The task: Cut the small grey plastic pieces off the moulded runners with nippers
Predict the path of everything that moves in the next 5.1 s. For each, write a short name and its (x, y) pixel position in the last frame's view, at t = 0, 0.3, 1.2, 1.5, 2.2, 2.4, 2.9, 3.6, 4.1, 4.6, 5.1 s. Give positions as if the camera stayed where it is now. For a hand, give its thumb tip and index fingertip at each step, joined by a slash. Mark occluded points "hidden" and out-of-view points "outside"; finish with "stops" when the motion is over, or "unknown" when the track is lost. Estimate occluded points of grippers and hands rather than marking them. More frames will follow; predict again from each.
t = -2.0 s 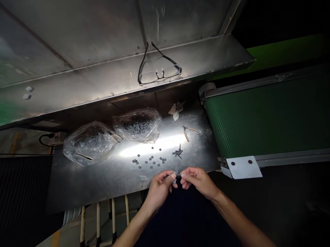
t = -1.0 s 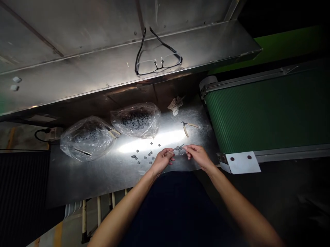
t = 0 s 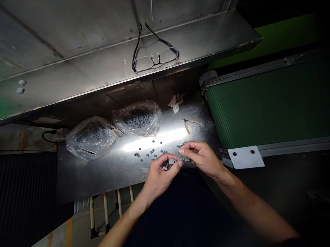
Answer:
cream-handled nippers: (189, 124) (189, 124) (189, 124) (189, 124) (189, 124) (189, 124) (189, 124) (189, 124) (188, 125) (184, 166) (178, 173)
bunch of grey plastic runners: (176, 161) (176, 171) (169, 166) (167, 156) (148, 168) (134, 174) (95, 210) (159, 151) (176, 144) (173, 146) (173, 146)
grey moulded plastic runner: hidden hidden hidden hidden hidden hidden hidden hidden hidden (165, 155) (159, 161)
left hand: (182, 162)/(180, 162) (182, 171)/(179, 172) (171, 153)/(171, 162) (173, 153)/(172, 154) (150, 164)/(153, 170) (135, 167)/(140, 173) (82, 207)/(101, 201) (162, 151)/(162, 151) (177, 141)/(176, 139) (161, 159)/(160, 154) (152, 165)/(154, 160)
right hand: (178, 153)/(179, 158) (191, 137)/(189, 138) (181, 149)/(183, 146) (179, 146)/(180, 144) (152, 169)/(154, 174) (135, 172)/(141, 178) (86, 156)/(90, 155) (178, 134)/(183, 128) (185, 126)/(188, 122) (183, 174)/(175, 166) (171, 178)/(162, 168)

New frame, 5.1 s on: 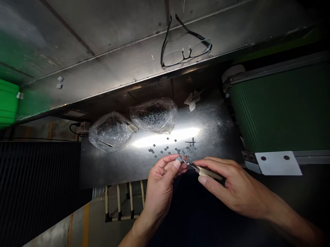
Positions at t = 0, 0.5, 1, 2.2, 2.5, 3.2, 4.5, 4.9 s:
cream-handled nippers: (203, 172) (204, 172) (206, 172) (214, 155) (213, 157) (204, 150) (214, 176) (214, 176)
grey moulded plastic runner: (182, 158) (184, 156) (185, 157) (185, 144) stops
grey moulded plastic runner: hidden hidden hidden (179, 152) (180, 147) (181, 143) (194, 164) (195, 165)
left hand: (179, 161)/(179, 157) (179, 159)/(178, 155) (177, 158)/(181, 156) (170, 148)/(173, 150) (185, 148)/(182, 145) (181, 143)/(182, 144) (190, 168)/(188, 161) (189, 167)/(188, 161)
right hand: (200, 177)/(189, 165) (202, 174)/(192, 161) (205, 175)/(194, 165) (213, 160)/(209, 155) (213, 161)/(209, 155) (204, 154)/(200, 152) (208, 184)/(204, 176) (208, 185)/(204, 178)

